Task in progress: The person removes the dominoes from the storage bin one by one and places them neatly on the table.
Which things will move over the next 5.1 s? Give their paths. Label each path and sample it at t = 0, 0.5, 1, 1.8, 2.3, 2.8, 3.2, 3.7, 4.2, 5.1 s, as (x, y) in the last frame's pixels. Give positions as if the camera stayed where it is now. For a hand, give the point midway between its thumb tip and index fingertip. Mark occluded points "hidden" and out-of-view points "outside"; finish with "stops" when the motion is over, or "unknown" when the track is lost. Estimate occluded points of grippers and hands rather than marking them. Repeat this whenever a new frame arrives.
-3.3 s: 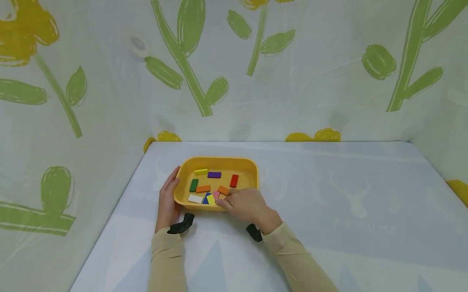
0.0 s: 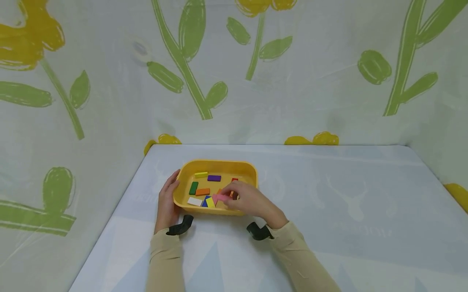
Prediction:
pink domino: (222, 198) (227, 186) (241, 176) (263, 168) (277, 173) (282, 177) (285, 181) stops
right hand: (220, 201) (221, 185) (236, 178) (258, 169) (273, 175) (279, 178) (283, 183) stops

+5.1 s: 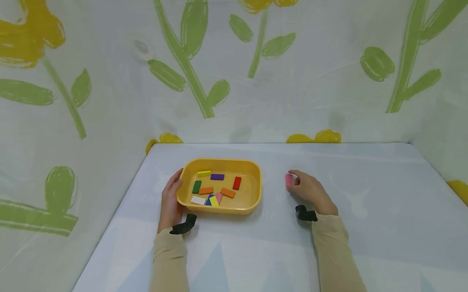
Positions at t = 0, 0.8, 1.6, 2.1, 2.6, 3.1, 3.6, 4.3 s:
right hand: (288, 179) (264, 165) (228, 187) (218, 198) (216, 201) (218, 204) (218, 206) (222, 209)

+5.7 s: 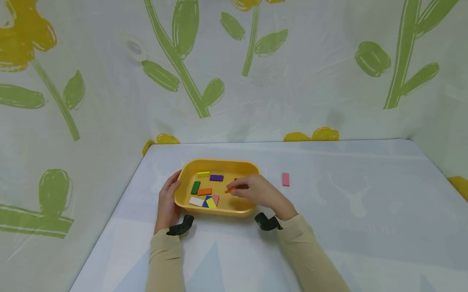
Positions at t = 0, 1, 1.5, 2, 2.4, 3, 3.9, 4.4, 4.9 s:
orange domino: (230, 190) (284, 169) (297, 171) (296, 177) (296, 178) (293, 178) stops
right hand: (227, 193) (286, 165) (298, 169) (293, 179) (292, 179) (288, 179) (294, 166) (271, 160) (237, 174)

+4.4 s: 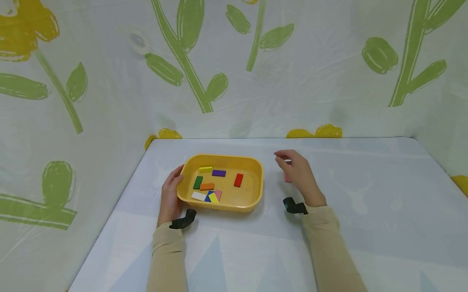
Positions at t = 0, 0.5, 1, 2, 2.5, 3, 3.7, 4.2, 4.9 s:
red domino: (238, 180) (238, 180) (238, 180) (239, 181) hidden hidden (243, 175) (262, 164) (287, 158)
right hand: (274, 157) (240, 170) (230, 185) (237, 196) (239, 197) (237, 197) (238, 179) (258, 167) (283, 159)

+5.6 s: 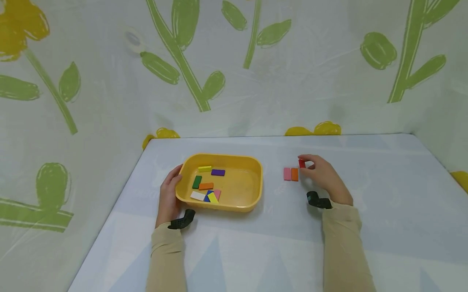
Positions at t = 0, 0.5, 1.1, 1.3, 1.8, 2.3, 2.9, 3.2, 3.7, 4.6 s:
red domino: (302, 164) (305, 171) (302, 172) stops
right hand: (299, 164) (301, 170) (299, 171) (299, 171) (299, 170) (297, 155) (270, 152) (253, 158) (223, 180) (213, 198)

